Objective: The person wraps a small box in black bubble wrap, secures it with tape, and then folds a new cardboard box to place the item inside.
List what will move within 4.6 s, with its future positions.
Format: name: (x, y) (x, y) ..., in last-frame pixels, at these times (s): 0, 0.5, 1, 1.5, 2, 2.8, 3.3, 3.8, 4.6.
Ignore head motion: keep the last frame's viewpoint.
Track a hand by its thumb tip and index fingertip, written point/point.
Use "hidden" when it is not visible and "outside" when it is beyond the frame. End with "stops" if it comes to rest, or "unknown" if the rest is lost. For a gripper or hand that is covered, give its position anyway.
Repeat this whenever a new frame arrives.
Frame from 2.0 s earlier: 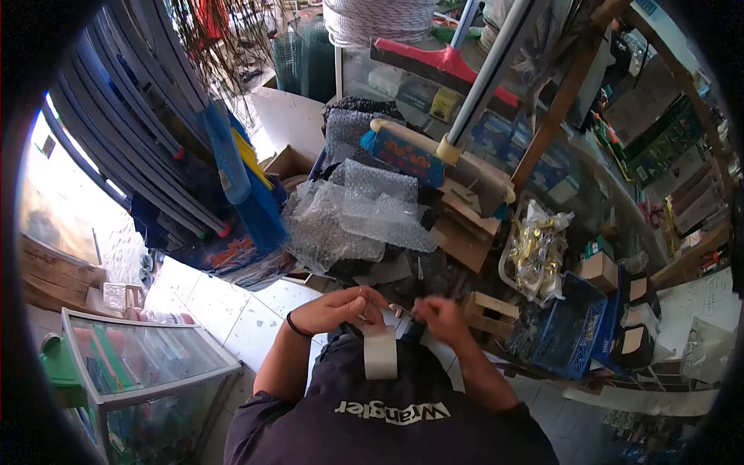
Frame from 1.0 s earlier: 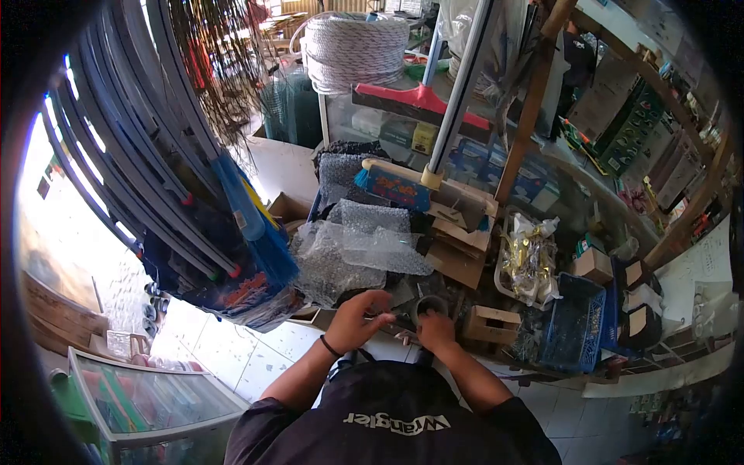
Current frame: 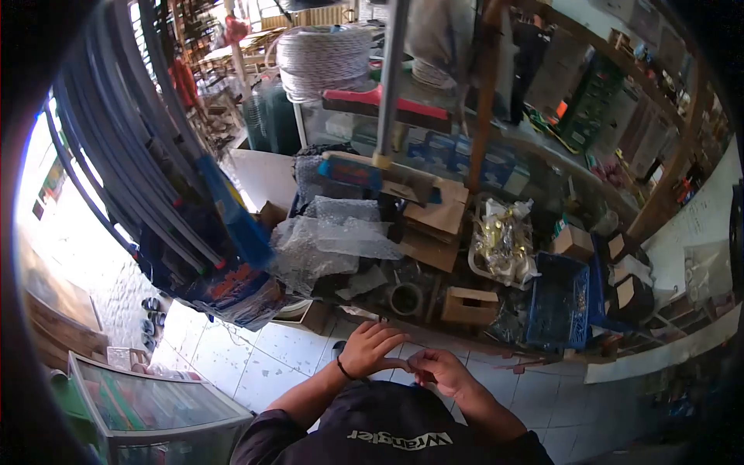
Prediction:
left hand: (405, 365)/(407, 336) (475, 388)/(486, 364) (474, 343)/(478, 328) (474, 306)/(478, 293) stops
right hand: (414, 360)/(410, 364) (480, 384)/(475, 386) (536, 358)/(530, 360) (515, 310)/(513, 312) (502, 304)/(499, 306) (500, 302)/(500, 307) stops

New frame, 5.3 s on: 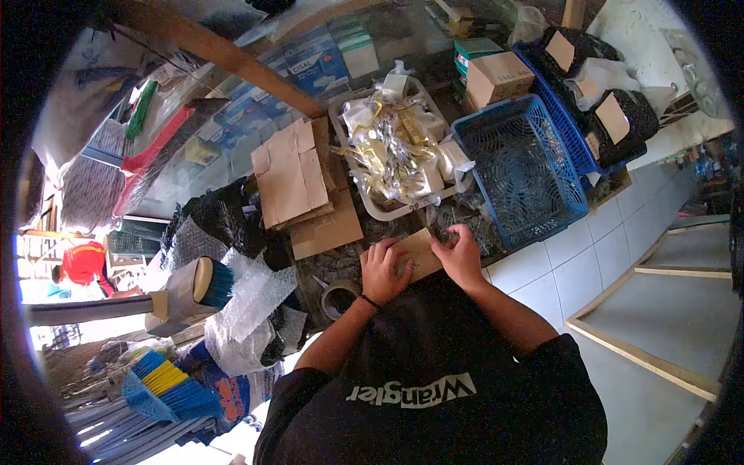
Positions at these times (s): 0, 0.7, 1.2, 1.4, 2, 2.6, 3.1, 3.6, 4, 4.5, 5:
small brown cardboard box: (415, 257) (415, 257) (415, 256) (416, 256) (416, 257) (415, 259) (414, 260) (424, 257) (419, 255) (428, 271) (423, 272)
left hand: (409, 263)/(402, 248) (409, 262)/(402, 247) (409, 262)/(403, 247) (409, 261)/(404, 245) (409, 263)/(403, 246) (410, 262)/(403, 248) (409, 264)/(403, 248) (420, 271)/(407, 249) (402, 265)/(382, 245) (380, 265)/(409, 250) (385, 256)/(419, 250)
right hand: (431, 243)/(450, 230) (435, 253)/(445, 246) (435, 236)/(439, 240) (437, 238)/(439, 241) (433, 236)/(436, 237) (438, 242)/(440, 243) (432, 249)/(440, 242) (451, 268)/(457, 268) (490, 260)/(492, 265) (467, 271)/(473, 248) (441, 301)/(447, 282)

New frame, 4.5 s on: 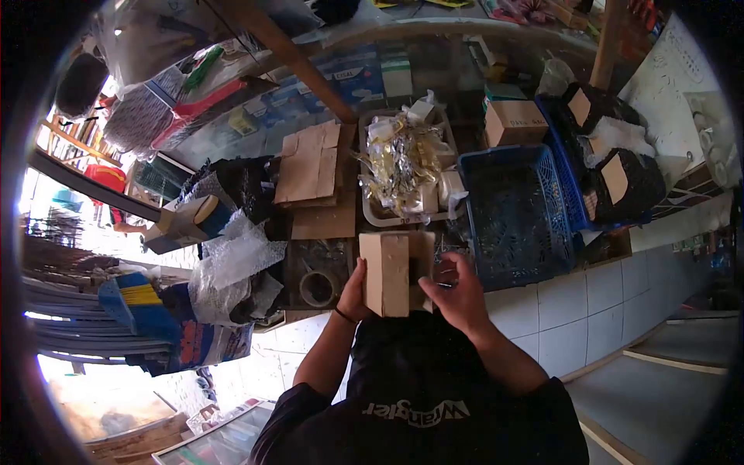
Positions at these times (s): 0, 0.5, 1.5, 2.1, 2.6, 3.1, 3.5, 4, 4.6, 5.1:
small brown cardboard box: (394, 273) (392, 276) (369, 262) (373, 271) (379, 262) (367, 261) (379, 257) (377, 259) stops
metal hardware piece in clear plastic: hidden hidden hidden hidden hidden hidden hidden (400, 146) (405, 143) (376, 248)
left hand: (357, 258)/(388, 254) (364, 252)/(396, 257) (342, 248)/(373, 253) (350, 256)/(377, 261) (353, 258)/(361, 256) (351, 257)/(353, 261) stops
right hand: (423, 278)/(438, 262) (400, 306)/(409, 289) (374, 287)/(368, 262) (347, 289)/(353, 251) (354, 274)/(355, 243) (378, 248)/(383, 233) (395, 182)/(403, 182) (389, 156)/(410, 156) (398, 149)/(406, 157) (366, 250)/(377, 248)

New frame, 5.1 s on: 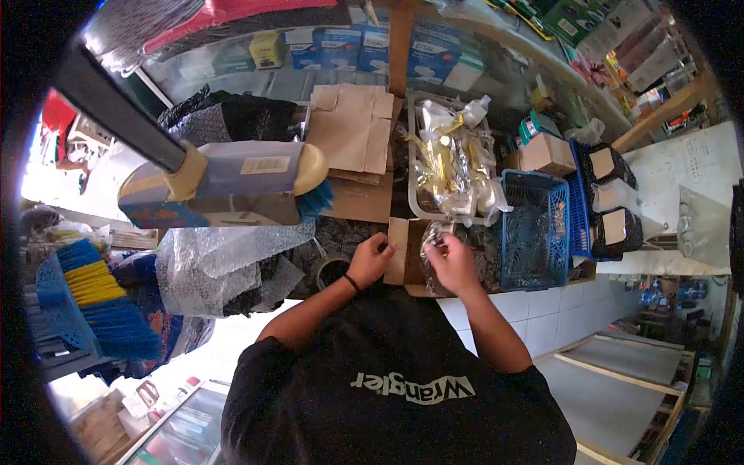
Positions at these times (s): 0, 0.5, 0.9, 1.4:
left hand: (394, 246)/(386, 248) (394, 248)/(386, 250) (396, 244)/(386, 248) (406, 250)/(396, 233)
right hand: (426, 247)/(433, 245) (415, 251)/(422, 245) (412, 249)/(414, 247) (438, 265)/(445, 254)

